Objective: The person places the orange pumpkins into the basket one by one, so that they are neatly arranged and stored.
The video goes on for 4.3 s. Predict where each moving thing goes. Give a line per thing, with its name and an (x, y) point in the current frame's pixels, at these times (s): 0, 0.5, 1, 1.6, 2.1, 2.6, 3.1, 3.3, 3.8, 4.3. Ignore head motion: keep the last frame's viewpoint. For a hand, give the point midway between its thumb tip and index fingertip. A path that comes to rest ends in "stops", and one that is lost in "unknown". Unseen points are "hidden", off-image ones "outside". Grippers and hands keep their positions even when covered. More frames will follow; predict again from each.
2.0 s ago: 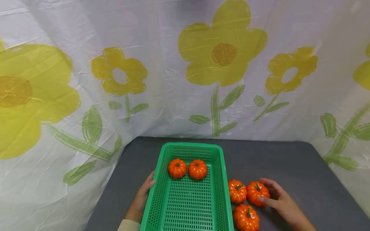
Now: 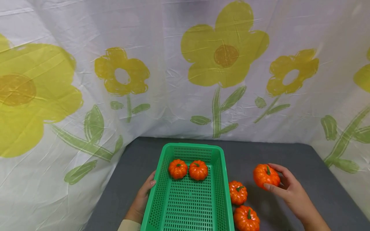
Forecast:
orange pumpkin: (267, 176) (256, 171) (240, 169) (226, 171) (219, 172) (208, 172) (198, 169) (193, 169) (180, 174) (174, 176)
right hand: (262, 173) (252, 168) (237, 166) (222, 168) (214, 168) (203, 168) (194, 166) (189, 166) (176, 172) (169, 172)

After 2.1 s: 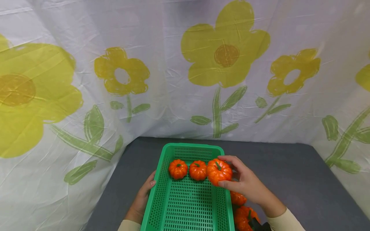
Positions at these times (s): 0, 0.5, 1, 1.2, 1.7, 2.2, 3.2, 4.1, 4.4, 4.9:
orange pumpkin: (219, 173) (208, 173) (198, 170) (193, 169) (180, 174) (174, 176) (171, 186) (173, 190) (174, 188) (174, 186)
right hand: (215, 168) (203, 169) (194, 167) (189, 166) (177, 172) (170, 172) (166, 183) (169, 190) (171, 187) (172, 184)

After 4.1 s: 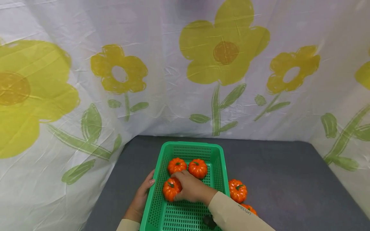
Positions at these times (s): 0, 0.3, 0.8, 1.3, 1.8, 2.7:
right hand: (168, 189) (170, 186) (171, 183) (172, 175) (170, 168) (176, 160)

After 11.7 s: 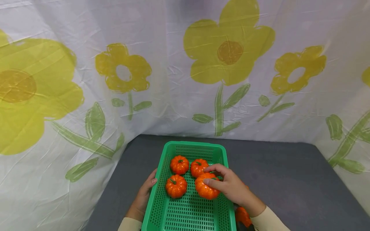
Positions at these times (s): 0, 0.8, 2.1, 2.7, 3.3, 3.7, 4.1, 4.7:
orange pumpkin: (208, 186) (198, 185) (198, 191) stops
right hand: (200, 176) (190, 175) (188, 182) (187, 177) (191, 173) (201, 171) (208, 174) (218, 177)

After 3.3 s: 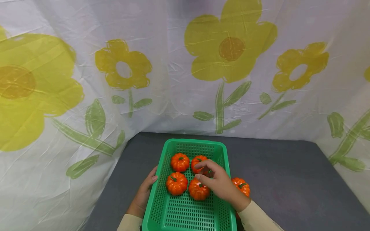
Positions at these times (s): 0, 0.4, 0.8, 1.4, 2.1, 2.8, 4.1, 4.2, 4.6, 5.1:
orange pumpkin: (246, 217) (246, 217) (246, 217) (246, 217) (246, 217) (246, 217) (251, 218) (251, 218) (253, 216) (256, 212)
right hand: (192, 171) (201, 169) (208, 172) (218, 174) (233, 185) (238, 198) (239, 213) (239, 213) (241, 212) (244, 207)

